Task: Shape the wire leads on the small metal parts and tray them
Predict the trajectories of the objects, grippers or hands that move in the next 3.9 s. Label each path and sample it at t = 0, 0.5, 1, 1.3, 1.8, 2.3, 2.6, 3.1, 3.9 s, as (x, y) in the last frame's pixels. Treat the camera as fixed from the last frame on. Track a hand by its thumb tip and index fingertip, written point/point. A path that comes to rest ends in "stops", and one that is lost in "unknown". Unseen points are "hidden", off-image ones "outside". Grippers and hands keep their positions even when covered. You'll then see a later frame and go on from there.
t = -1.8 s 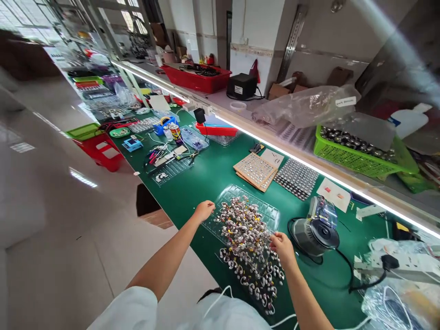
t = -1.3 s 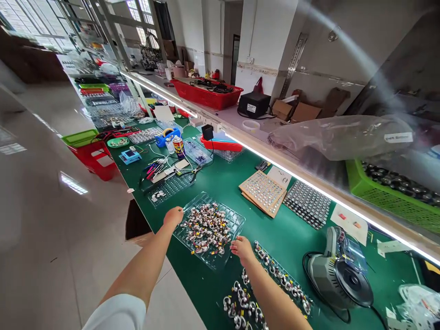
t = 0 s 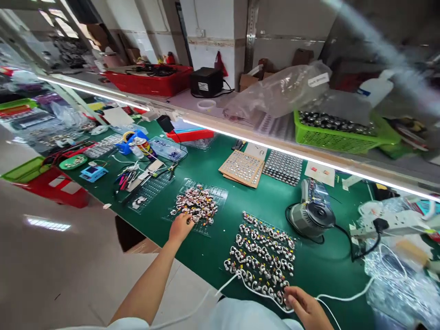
clear tray with rows of wired metal parts: (263, 257) (263, 254) (267, 257) (267, 257) (267, 257) (267, 257) (268, 264) (255, 247) (250, 239)
left hand: (192, 221)/(194, 219) (245, 253)/(247, 247) (287, 278)/(284, 282) (303, 271)/(300, 270) (287, 286)/(276, 279) unknown
right hand: (287, 294)/(282, 293) (281, 286)/(272, 272) (244, 309)/(240, 281) (275, 315)/(269, 308) unknown

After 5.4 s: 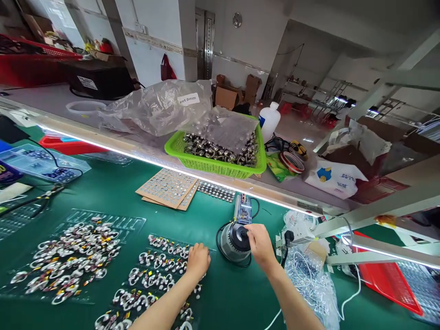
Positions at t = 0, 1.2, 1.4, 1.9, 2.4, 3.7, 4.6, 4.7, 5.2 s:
small metal part with wire leads: (203, 249) outside outside outside outside outside outside outside outside
left hand: (208, 255)/(210, 256) outside outside outside outside outside outside outside outside
right hand: (250, 233)/(243, 229) outside outside outside outside unknown

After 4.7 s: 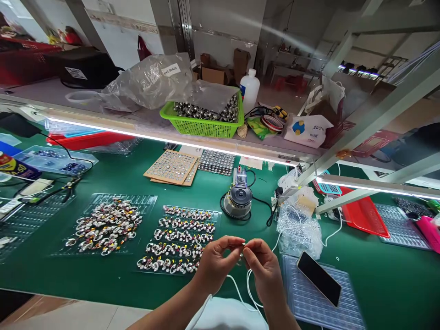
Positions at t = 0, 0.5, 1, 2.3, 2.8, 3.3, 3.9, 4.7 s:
small metal part with wire leads: (242, 251) (244, 248) (242, 247) (235, 259) (237, 262) (237, 269) (234, 267) (233, 263)
left hand: (243, 248)/(244, 244) (242, 247)/(248, 242) (240, 248)/(246, 241) (240, 257)/(239, 253) (238, 263)/(243, 256) (241, 266)/(239, 259) (235, 256)/(236, 262) (229, 259)/(229, 257)
right hand: (246, 249)/(245, 250) (247, 244)/(247, 247) (245, 243)/(245, 246) (243, 254)/(241, 250) (243, 254)/(242, 256) (244, 259)/(244, 265) (241, 259)/(241, 262) (242, 260)/(240, 263)

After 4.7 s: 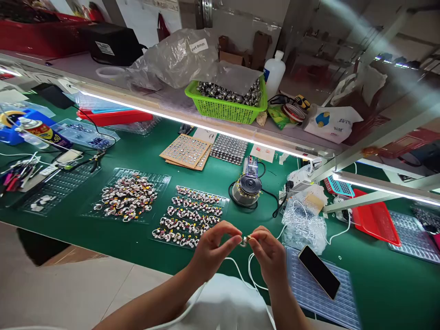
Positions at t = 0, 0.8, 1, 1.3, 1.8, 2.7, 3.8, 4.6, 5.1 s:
small metal part with wire leads: (244, 241) (241, 250) (242, 253) (236, 256) (241, 234) (242, 230) (242, 230) hidden hidden
small metal part with wire leads: hidden hidden hidden hidden (210, 201) (217, 195) (254, 231) (247, 238) (247, 238)
left hand: (241, 237)/(240, 235) (241, 245)/(242, 246) (243, 251)/(240, 254) (240, 248)/(235, 247) (211, 204)/(212, 203) (220, 194)/(219, 197) (248, 255)/(257, 253) (243, 231)/(246, 232) (244, 238)/(247, 234)
right hand: (251, 240)/(250, 242) (245, 247)/(244, 248) (242, 253)/(244, 245) (239, 250)/(239, 240) (240, 226)/(239, 228) (262, 185)/(260, 189) (257, 225)/(257, 223) (250, 233)/(248, 226) (251, 234)/(249, 225)

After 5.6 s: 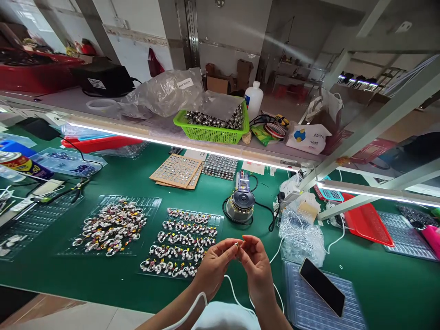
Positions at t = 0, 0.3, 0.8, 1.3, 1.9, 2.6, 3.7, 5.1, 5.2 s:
small metal part with wire leads: (239, 248) (240, 244) (240, 257) (243, 251) (243, 247) (241, 244) (238, 254) (235, 280) (231, 274)
left hand: (237, 246)/(241, 243) (237, 244)/(240, 241) (241, 247)/(239, 247) (242, 251)/(245, 246) (242, 250)/(246, 244) (238, 248)/(243, 243) (240, 249)/(236, 246) (238, 273)/(237, 275) (239, 266)/(236, 270)
right hand: (241, 248)/(244, 239) (241, 249)/(243, 240) (245, 254)/(243, 256) (245, 249)/(244, 253) (246, 247)/(245, 251) (244, 243)/(243, 243) (244, 247)/(244, 254) (241, 272)/(240, 264) (241, 266)/(238, 266)

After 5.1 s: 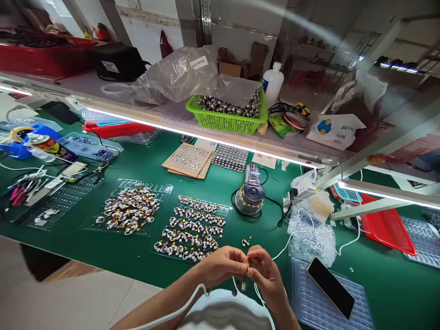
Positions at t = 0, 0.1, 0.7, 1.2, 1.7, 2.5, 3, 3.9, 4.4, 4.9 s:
small metal part with wire leads: (245, 277) (240, 270) (245, 246) (246, 246) hidden hidden hidden hidden hidden hidden
small metal part with wire leads: hidden hidden (216, 206) (216, 203) (244, 251) (253, 266) (251, 260) (247, 250) (250, 254) (253, 254)
left hand: (247, 269)/(245, 270) (248, 261)/(244, 264) (219, 206)/(217, 205) (221, 202)/(219, 203) (245, 246)/(247, 246) (256, 276)/(256, 273) (250, 260)/(253, 252) (247, 245)/(246, 241) (250, 243)/(249, 242) (251, 250)/(253, 247)
right hand: (251, 269)/(249, 260) (250, 262)/(246, 261) (252, 229)/(253, 231) (262, 200)/(261, 205) (254, 246)/(254, 235) (256, 253)/(259, 246) (256, 254)/(259, 247) (248, 252)/(251, 241) (257, 256)/(257, 257) (256, 250)/(256, 256)

